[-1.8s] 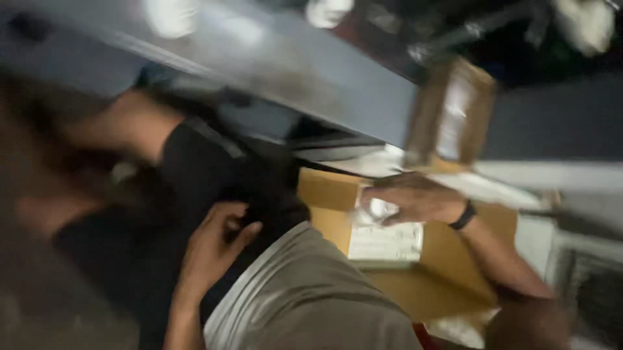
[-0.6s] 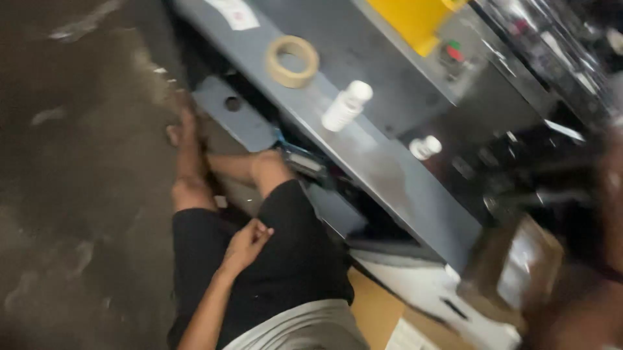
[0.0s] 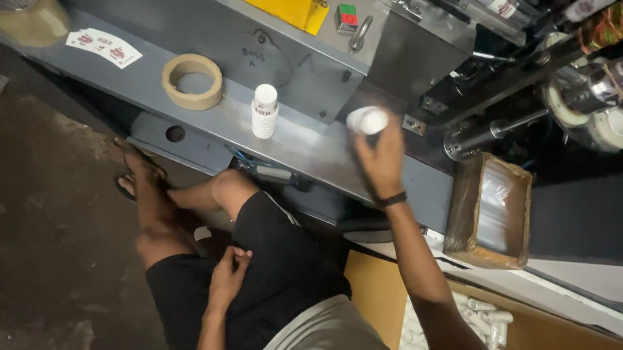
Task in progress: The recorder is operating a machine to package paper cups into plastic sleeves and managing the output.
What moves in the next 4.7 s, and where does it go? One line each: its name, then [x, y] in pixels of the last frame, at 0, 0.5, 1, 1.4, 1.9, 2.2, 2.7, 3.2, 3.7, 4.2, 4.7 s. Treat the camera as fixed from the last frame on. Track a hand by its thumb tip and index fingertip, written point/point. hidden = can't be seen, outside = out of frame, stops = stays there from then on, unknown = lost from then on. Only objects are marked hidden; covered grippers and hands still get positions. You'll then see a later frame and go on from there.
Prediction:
short stack of white paper cups: [367, 121] [298, 128] [292, 132] stops
left hand: [249, 253]/[242, 257] [245, 250]/[239, 254] [249, 249]/[242, 254] [247, 247]/[242, 251] [236, 215]/[226, 218] [235, 214]/[231, 218] [236, 214]/[232, 218] [237, 213]/[231, 220] [234, 215]/[229, 219] [236, 216]/[228, 219] [237, 217]/[231, 224]
right hand: [350, 136]/[370, 114] [294, 148]/[307, 128] [392, 20]/[402, 11] outside/[353, 8] outside/[352, 16] [338, 4]/[348, 20] [338, 9]/outside [340, 14]/outside [335, 15]/outside [339, 14]/outside [333, 13]/outside

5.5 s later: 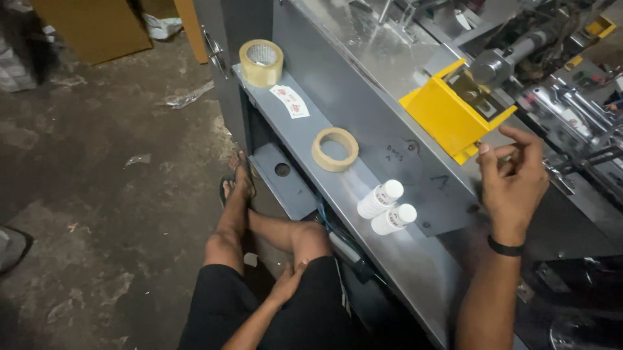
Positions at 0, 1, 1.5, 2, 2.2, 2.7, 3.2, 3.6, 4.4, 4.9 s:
right hand: [486, 146]/[503, 136] [482, 146]/[494, 134] [483, 146]/[489, 141] [484, 146]/[487, 143] [484, 147]/[487, 145] [484, 146]/[486, 145] [485, 148]/[505, 127] [483, 148]/[521, 121] [489, 151]/[547, 123] [483, 147]/[506, 138]

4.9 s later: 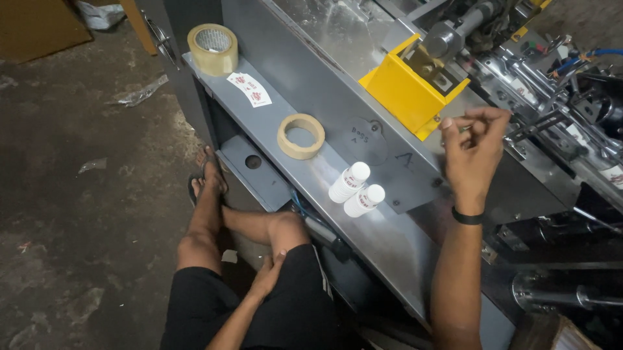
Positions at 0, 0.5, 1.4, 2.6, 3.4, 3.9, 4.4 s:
left hand: [281, 250]/[272, 256] [281, 251]/[273, 256] [278, 251]/[266, 257] [278, 251]/[269, 256] [283, 329]/[267, 314] unknown
right hand: [445, 120]/[465, 108] [449, 122]/[458, 127] [442, 123]/[449, 112] [454, 121]/[449, 111] [456, 120]/[450, 112] [447, 120]/[442, 115] [449, 119]/[444, 113]

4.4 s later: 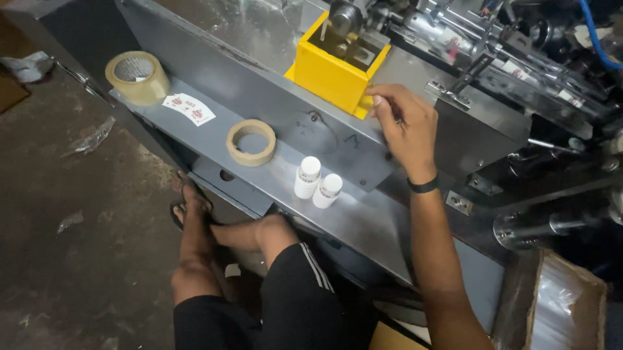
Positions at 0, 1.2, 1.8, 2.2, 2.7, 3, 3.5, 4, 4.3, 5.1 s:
left hand: [272, 340]/[256, 329] [266, 258]/[266, 262] stops
right hand: [379, 94]/[373, 90] [373, 101]/[379, 82] [357, 109]/[369, 83] [361, 108]/[368, 86] [359, 109]/[367, 90] [358, 108]/[369, 87] [362, 106]/[375, 87] [352, 111]/[364, 87] [352, 111]/[366, 87] [359, 105]/[368, 88]

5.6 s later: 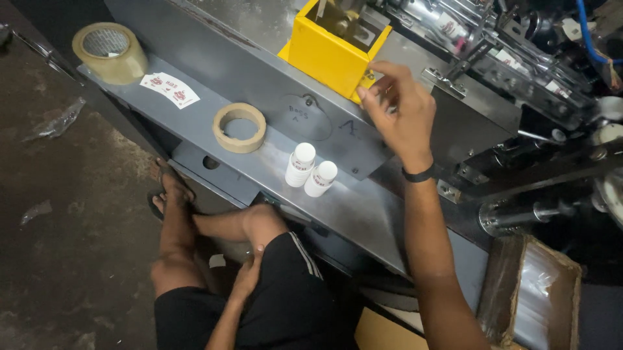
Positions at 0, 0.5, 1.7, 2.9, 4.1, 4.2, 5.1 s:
right hand: [366, 88]/[379, 64] [369, 90]/[384, 69] [373, 90]/[385, 80] [372, 90]/[386, 75] [357, 96]/[371, 80] [359, 96]/[378, 67] [364, 95]/[377, 78]

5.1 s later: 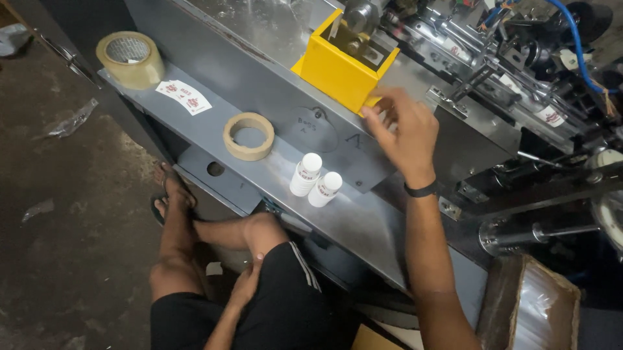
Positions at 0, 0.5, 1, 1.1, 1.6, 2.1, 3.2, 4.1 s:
left hand: [257, 255]/[257, 261] [258, 255]/[255, 263] [258, 255]/[254, 261] [257, 255]/[253, 261] [257, 257]/[256, 263] [257, 256]/[257, 263] [258, 257]/[254, 267] [234, 234]/[222, 236]
right hand: [366, 109]/[378, 93] [369, 107]/[389, 81] [366, 107]/[382, 87] [367, 105]/[389, 80] [361, 106]/[386, 75] [355, 106]/[369, 86] [355, 108]/[364, 97] [363, 102]/[386, 71]

